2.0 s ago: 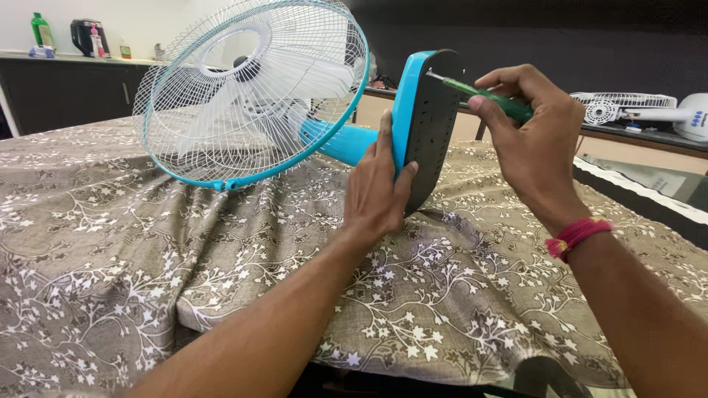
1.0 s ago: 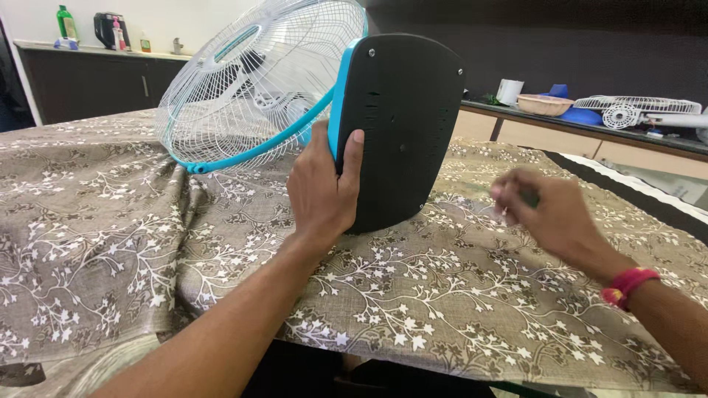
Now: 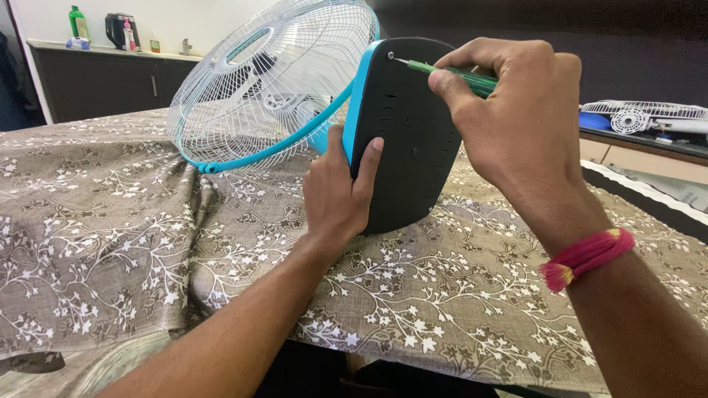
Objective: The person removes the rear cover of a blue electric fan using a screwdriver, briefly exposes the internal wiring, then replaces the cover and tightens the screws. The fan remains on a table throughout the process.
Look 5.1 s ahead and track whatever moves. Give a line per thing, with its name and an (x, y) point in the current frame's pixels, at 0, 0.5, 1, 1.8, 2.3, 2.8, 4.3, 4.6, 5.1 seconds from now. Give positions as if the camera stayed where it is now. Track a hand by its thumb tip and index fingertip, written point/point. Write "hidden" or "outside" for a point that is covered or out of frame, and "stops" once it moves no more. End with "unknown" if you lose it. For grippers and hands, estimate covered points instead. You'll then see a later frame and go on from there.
green screwdriver: (451, 76) (461, 72) (469, 69) (464, 74) (457, 70) (482, 66) (459, 127) (473, 183) (453, 237)
left hand: (378, 140)/(353, 139) (391, 142)/(366, 141) (393, 147)/(367, 143) (394, 149)/(367, 152) (400, 58)/(395, 53) (431, 64)/(416, 50) (422, 108)/(396, 75) (420, 170)/(391, 164) (407, 202)/(380, 194)
right hand: (443, 73)/(443, 68) (447, 68)/(452, 57) (457, 61)/(461, 53) (451, 70)/(459, 63) (447, 70)/(458, 72) (479, 65)/(493, 64) (449, 103)/(443, 114) (460, 189)/(454, 187) (436, 242)/(435, 226)

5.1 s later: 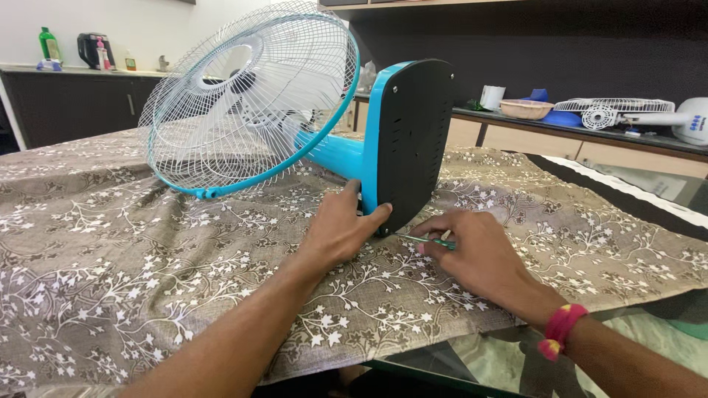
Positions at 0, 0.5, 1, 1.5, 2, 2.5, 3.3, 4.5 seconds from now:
green screwdriver: (434, 242) (467, 216) (461, 215) (460, 213) (453, 209) (455, 211) (459, 216) (467, 187)
left hand: (386, 209)/(361, 202) (390, 211)/(352, 184) (396, 217)/(359, 193) (395, 230)/(359, 189) (388, 232)/(365, 181) (385, 236)/(368, 178) (385, 235)/(371, 182) (391, 231)/(368, 198)
right hand: (418, 247)/(416, 231) (467, 221)/(461, 215) (462, 214)/(453, 208) (459, 216)/(453, 211) (459, 214)/(452, 211) (442, 215)/(455, 215) (448, 204)/(442, 221) (475, 181)/(465, 193)

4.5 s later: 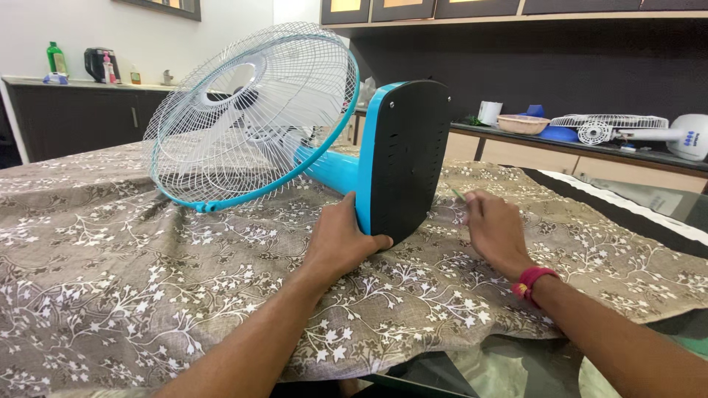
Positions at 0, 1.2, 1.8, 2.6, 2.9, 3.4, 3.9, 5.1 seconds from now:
green screwdriver: (465, 200) (492, 115) (488, 113) (479, 111) (475, 103) (472, 125) (454, 173) (388, 247)
left hand: (388, 245)/(365, 212) (395, 230)/(360, 202) (391, 232)/(359, 204) (388, 236)/(360, 197) (408, 233)/(379, 195) (436, 219)/(408, 185) (394, 200)/(405, 182) (321, 182)/(295, 139)
right hand: (472, 195)/(463, 207) (491, 120)/(494, 111) (491, 113)/(491, 110) (479, 106)/(486, 117) (488, 93)/(480, 127) (474, 110)/(461, 124) (447, 183)/(458, 174) (333, 185)/(338, 134)

